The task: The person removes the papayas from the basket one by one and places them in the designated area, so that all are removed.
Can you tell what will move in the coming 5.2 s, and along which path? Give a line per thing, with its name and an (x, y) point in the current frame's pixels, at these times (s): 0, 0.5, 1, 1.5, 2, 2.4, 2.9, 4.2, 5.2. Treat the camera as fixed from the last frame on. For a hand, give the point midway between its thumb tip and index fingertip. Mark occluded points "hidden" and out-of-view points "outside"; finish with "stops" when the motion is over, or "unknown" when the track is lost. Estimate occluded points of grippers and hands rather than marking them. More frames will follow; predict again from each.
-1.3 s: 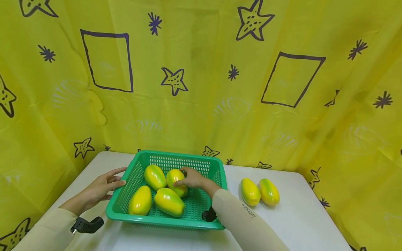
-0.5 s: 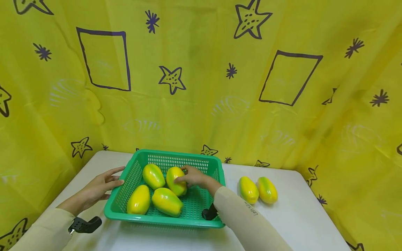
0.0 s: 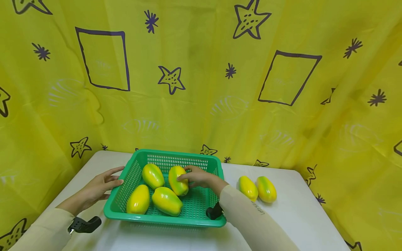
yellow-green papaya: (178, 181) (180, 180) (181, 180) (186, 181) (195, 182) (201, 182) (212, 181) (246, 173) (277, 171)
right hand: (182, 176) (185, 175) (186, 175) (191, 177) (200, 177) (207, 177) (217, 176) (252, 169) (285, 167)

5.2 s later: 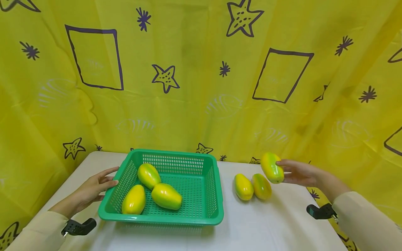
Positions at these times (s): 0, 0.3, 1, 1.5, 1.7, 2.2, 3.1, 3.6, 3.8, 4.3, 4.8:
yellow-green papaya: (272, 168) (277, 169) (279, 177) (277, 180) (278, 182) (276, 185) (275, 188) (281, 192) stops
right hand: (279, 164) (285, 167) (289, 175) (288, 179) (289, 181) (287, 184) (287, 185) (291, 181) (291, 179) (274, 170) (235, 168)

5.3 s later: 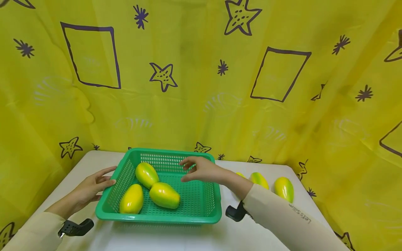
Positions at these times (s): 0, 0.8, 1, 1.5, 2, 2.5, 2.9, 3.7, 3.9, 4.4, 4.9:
yellow-green papaya: (165, 195) (165, 195) (165, 195) (165, 195) (164, 196) (164, 196) (164, 195) (166, 195) (167, 195) (169, 192) (176, 189)
right hand: (183, 173) (159, 183) (160, 182) (162, 184) (162, 188) (164, 191) (164, 192) (166, 191) (167, 190) (171, 186) (181, 181)

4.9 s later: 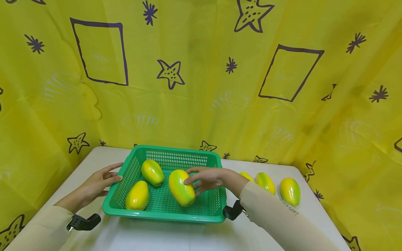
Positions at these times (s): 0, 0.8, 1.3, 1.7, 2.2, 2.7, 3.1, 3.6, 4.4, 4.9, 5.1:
yellow-green papaya: (182, 188) (211, 189) (232, 201) (246, 212) (252, 222) (252, 223) (253, 222) (254, 222) (254, 224) (258, 225) (258, 225)
right hand: (187, 180) (216, 182) (239, 191) (253, 202) (257, 215) (258, 215) (260, 215) (261, 215) (261, 215) (264, 215) (265, 214)

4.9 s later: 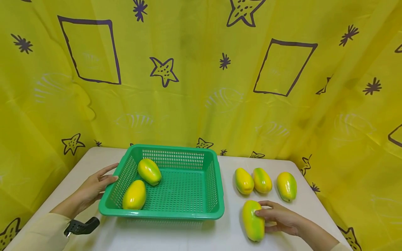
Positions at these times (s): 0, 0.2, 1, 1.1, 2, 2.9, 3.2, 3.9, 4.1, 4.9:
yellow-green papaya: (254, 220) (254, 220) (248, 212) stops
right hand: (261, 210) (262, 209) (247, 177) (239, 173) (195, 152) (156, 156) (159, 159) (152, 164) (151, 164) (149, 168)

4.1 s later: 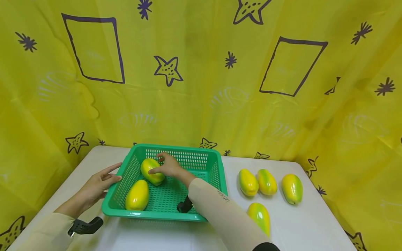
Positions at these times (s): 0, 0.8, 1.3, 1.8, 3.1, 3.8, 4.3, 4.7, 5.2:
yellow-green papaya: (153, 172) (152, 172) (152, 172) (154, 173) (159, 178) (176, 182) (192, 186) (211, 188) (240, 193)
right hand: (154, 164) (153, 167) (153, 169) (155, 168) (164, 171) (182, 175) (198, 178) (217, 179) (248, 183)

